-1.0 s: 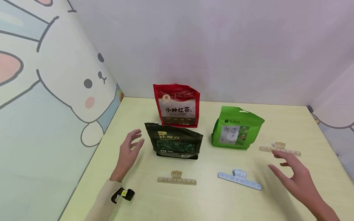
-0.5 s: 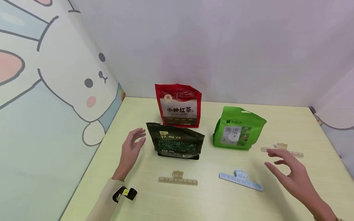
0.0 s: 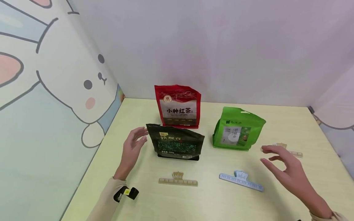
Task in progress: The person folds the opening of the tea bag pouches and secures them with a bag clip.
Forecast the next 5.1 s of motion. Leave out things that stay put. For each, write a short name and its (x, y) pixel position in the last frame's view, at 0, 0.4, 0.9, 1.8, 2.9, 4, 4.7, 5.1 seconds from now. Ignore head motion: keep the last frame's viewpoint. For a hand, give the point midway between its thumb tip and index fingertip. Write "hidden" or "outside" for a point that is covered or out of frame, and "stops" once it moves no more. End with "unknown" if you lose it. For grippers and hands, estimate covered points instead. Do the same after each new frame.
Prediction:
left hand: (144, 133) (143, 131) (144, 129) (150, 126) (161, 126) (169, 126) (179, 130) (183, 131)
right hand: (265, 157) (259, 154) (254, 152) (243, 147) (230, 141) (217, 137) (206, 135) (201, 137)

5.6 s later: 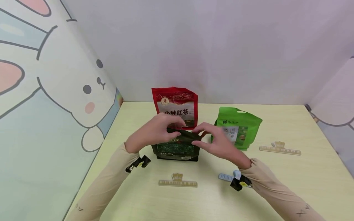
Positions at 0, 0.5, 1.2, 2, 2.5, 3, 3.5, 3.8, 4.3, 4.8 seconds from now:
left hand: (182, 133) (182, 134) (180, 133) (179, 132) (180, 133) (182, 135) (182, 141) (183, 141) (181, 139) (181, 138)

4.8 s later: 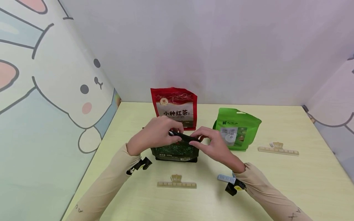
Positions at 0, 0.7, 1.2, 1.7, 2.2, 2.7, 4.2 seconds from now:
right hand: (191, 142) (190, 141) (184, 138) (187, 140) (189, 141) (193, 141) (202, 148)

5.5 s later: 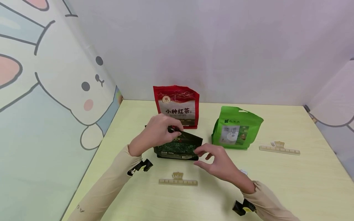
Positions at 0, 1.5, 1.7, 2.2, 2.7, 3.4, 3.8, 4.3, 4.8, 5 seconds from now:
right hand: (194, 161) (182, 171) (181, 172) (179, 175) (179, 177) (181, 179) (179, 179) stops

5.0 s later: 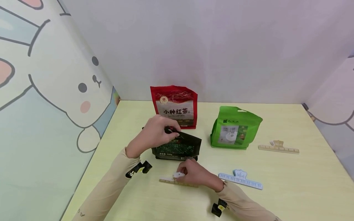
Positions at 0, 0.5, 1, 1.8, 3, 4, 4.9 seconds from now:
beige bag clip: (179, 180) (179, 179) (181, 176) (184, 172) (190, 162) (195, 157) (201, 150)
right hand: (176, 181) (178, 180) (180, 178) (182, 174) (189, 165) (197, 161) (204, 154)

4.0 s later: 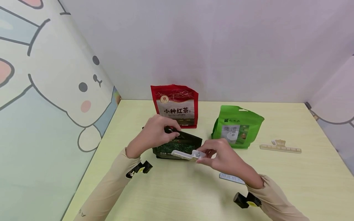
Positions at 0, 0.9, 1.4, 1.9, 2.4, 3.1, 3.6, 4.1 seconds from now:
beige bag clip: (196, 157) (202, 150) (206, 143) (208, 136) (207, 137) (204, 137) stops
right hand: (197, 161) (205, 154) (210, 146) (212, 140) (210, 139) (207, 139) (204, 140) (203, 138)

